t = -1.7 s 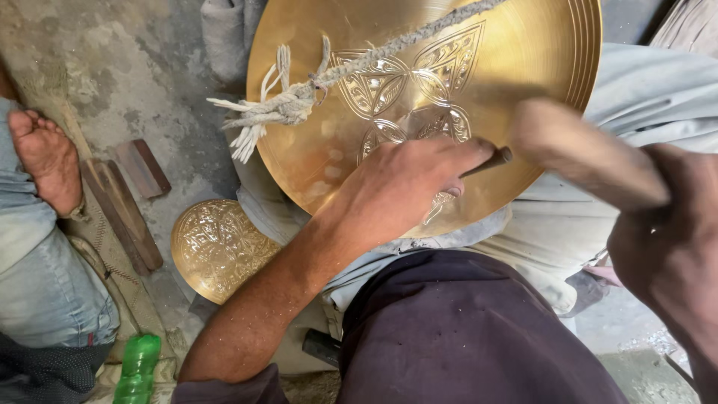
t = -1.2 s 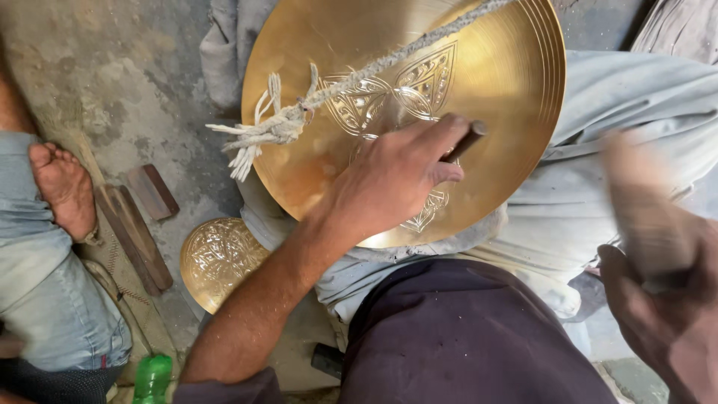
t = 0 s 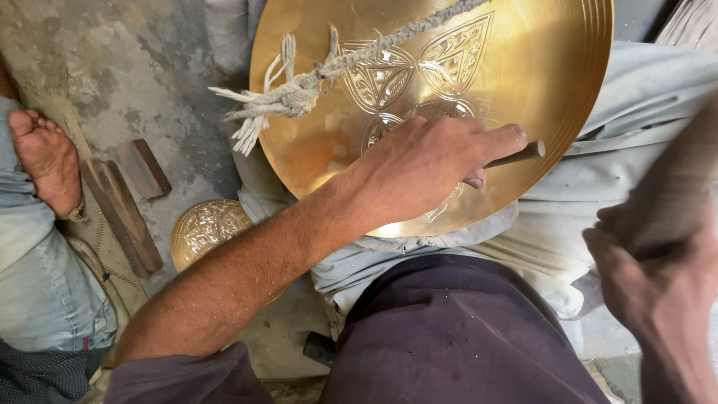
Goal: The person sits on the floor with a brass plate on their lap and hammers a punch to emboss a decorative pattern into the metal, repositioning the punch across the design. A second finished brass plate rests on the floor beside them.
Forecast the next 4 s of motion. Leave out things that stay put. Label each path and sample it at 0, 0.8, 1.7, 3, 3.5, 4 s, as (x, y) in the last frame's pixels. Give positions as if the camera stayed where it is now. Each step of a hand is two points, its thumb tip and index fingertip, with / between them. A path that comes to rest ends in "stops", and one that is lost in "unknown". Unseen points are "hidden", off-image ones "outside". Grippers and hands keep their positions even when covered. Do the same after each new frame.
metal punch: (510, 157) (495, 160) (481, 212) (460, 168) (399, 102) (357, 138)
wooden mallet stick: (671, 196) (656, 228) (586, 275) (580, 229) (610, 190) (692, 87)
left hand: (485, 157)/(518, 140) (463, 161)/(498, 147) (464, 199)/(486, 207) (431, 165)/(460, 155) (418, 132)/(401, 101) (397, 138)/(377, 140)
right hand: (602, 238)/(629, 204) (590, 277)/(621, 271) (528, 276)/(570, 272) (552, 255)/(594, 238) (598, 225)/(636, 176) (654, 159)/outside

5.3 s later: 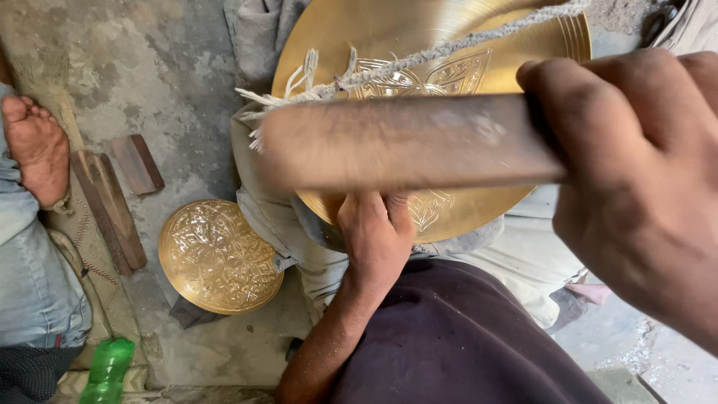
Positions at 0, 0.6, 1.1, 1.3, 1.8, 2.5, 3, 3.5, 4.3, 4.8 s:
metal punch: hidden (412, 164) (475, 161) (489, 169) (497, 169) (404, 193) (398, 195) (415, 201) (509, 183) (531, 178)
wooden mallet stick: (494, 140) (571, 136) (643, 204) (684, 203) (665, 189) (701, 174) (625, 170) (687, 193) (700, 223) (708, 239)
left hand: (406, 188)/(395, 181) (433, 180)/(410, 166) (466, 180)/(481, 139) (464, 184)/(498, 152) (470, 186)/(486, 160) (443, 201)/(413, 189) (437, 203)/(409, 204) (453, 204)/(423, 202) (507, 204)/(500, 181) (515, 200)/(545, 163)
right hand: (579, 138)/(520, 78) (640, 167)/(614, 115) (624, 241)/(656, 196) (612, 240)/(655, 203) (624, 229)/(652, 184) outside (668, 216)/(667, 97) (707, 198)/(685, 100) (713, 241)/outside (656, 265)/(714, 228)

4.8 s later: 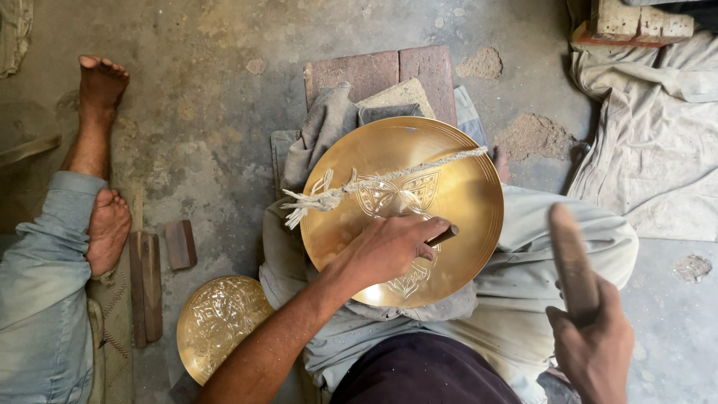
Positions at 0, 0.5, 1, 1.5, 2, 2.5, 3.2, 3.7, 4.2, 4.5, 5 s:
metal punch: (440, 237) (432, 234) (404, 234) (421, 242) (409, 236) (367, 236) (348, 247) (362, 238) (353, 241) (361, 235) (374, 235)
wooden mallet stick: (578, 286) (542, 266) (558, 262) (520, 253) (523, 229) (464, 216) (405, 204) (444, 196) (417, 197) (432, 198) (461, 211)
left hand: (433, 252)/(446, 227) (423, 249)/(431, 228) (409, 252)/(405, 224) (407, 252)/(422, 234) (404, 251)/(408, 229) (378, 247)/(363, 234) (368, 247)/(354, 252) (377, 243)/(361, 242) (373, 242)/(359, 246) (379, 241)/(364, 244) (388, 241)/(373, 235)
right hand: (550, 307)/(581, 278) (544, 280)/(546, 246) (545, 286)/(568, 253) (529, 267)/(535, 238) (514, 258)/(516, 224) (481, 221)/(456, 190) (429, 205)/(404, 172) (468, 200)/(445, 180) (444, 198)/(423, 167) (453, 195)/(431, 180) (498, 219)/(468, 188)

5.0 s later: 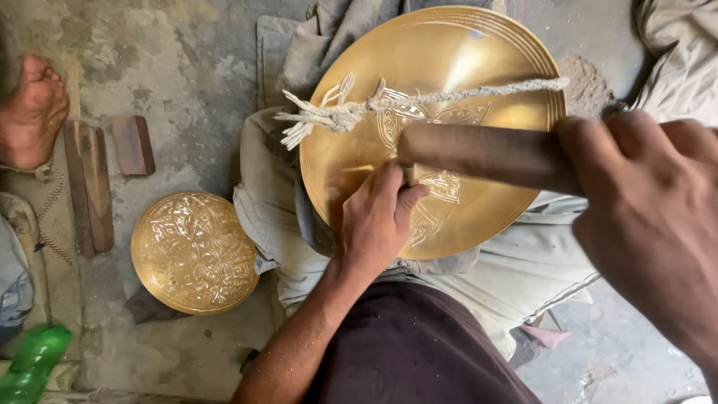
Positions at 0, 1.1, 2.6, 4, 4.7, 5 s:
metal punch: (408, 175) (459, 183) (475, 184) (439, 165) (359, 193) (359, 191)
wooden mallet stick: (555, 163) (571, 223) (602, 237) (589, 250) (503, 151) (470, 139)
left hand: (426, 186)/(406, 174) (446, 198)/(457, 172) (465, 204)/(466, 181) (427, 186)/(449, 165) (387, 195)/(366, 197) (387, 194)/(367, 199)
right hand: (609, 183)/(583, 130) (590, 242)/(600, 207) (612, 250)/(616, 212) (547, 274)/(581, 252) (539, 161)/(525, 104) (502, 137)/(466, 101)

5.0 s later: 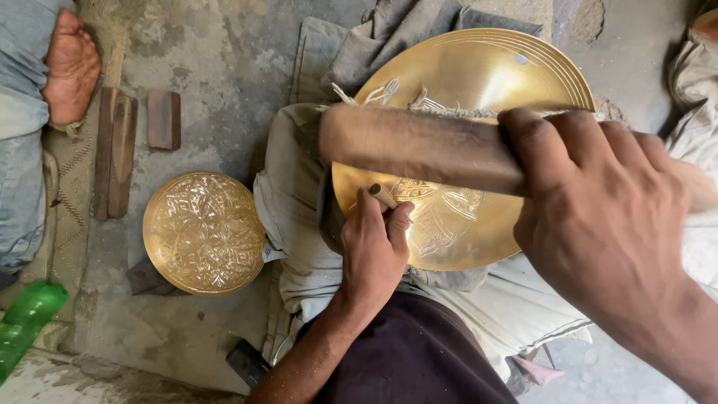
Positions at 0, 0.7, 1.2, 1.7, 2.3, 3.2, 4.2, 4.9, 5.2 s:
metal punch: (384, 196) (391, 194) (385, 198) (303, 208) (225, 253) (305, 238) (324, 218) (355, 200) (473, 178)
wooden mallet stick: (510, 159) (494, 151) (483, 155) (636, 234) (666, 353) (632, 319) (543, 250) (585, 309) (582, 318)
large brass plate with leaf pattern: (462, 149) (462, 149) (462, 149) (462, 149) (462, 149) (423, 185) (440, 169) (460, 168) (460, 168)
left hand: (411, 204)/(391, 206) (412, 205)/(393, 200) (406, 208)/(391, 207) (331, 211)/(316, 204) (248, 260)/(241, 250) (318, 231)/(309, 234) (339, 207)/(329, 215) (378, 214)/(370, 196) (478, 206)/(484, 166)
right hand: (542, 162)/(512, 122) (532, 174)/(507, 118) (524, 192)/(502, 136) (591, 245)/(588, 217) outside (599, 278)/(598, 270) (488, 242)/(507, 224) (569, 291)/(572, 297) (565, 299)/(569, 304)

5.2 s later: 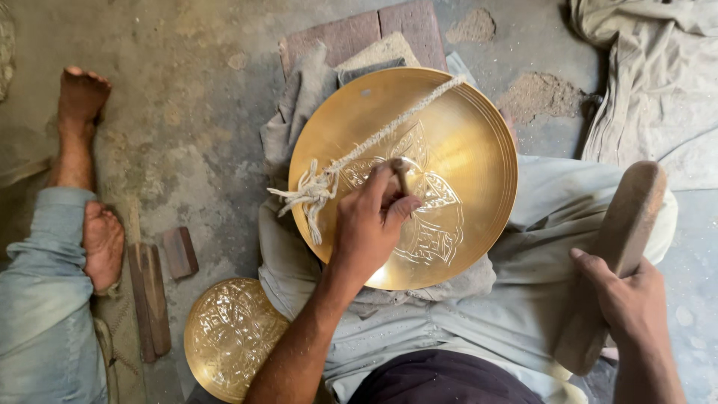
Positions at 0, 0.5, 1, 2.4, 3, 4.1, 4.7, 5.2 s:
metal punch: (401, 178) (428, 172) (433, 174) (407, 197) (400, 203) (413, 191) (427, 199) (438, 207)
wooden mallet stick: (611, 267) (624, 153) (566, 156) (511, 165) (490, 172) (560, 189) (538, 206) (566, 251)
left hand: (419, 200)/(404, 163) (433, 195)/(426, 154) (435, 197)/(431, 159) (414, 216)/(402, 183) (411, 222)/(393, 193) (419, 212)/(410, 175) (418, 218)/(425, 184) (424, 225)/(437, 194)
right hand: (580, 255)/(594, 259) (580, 203)/(615, 155) (571, 189)/(580, 147) (545, 175)/(516, 141) (543, 174)/(501, 146) (567, 252)/(556, 222) (538, 231)/(536, 207) (545, 276)/(549, 256)

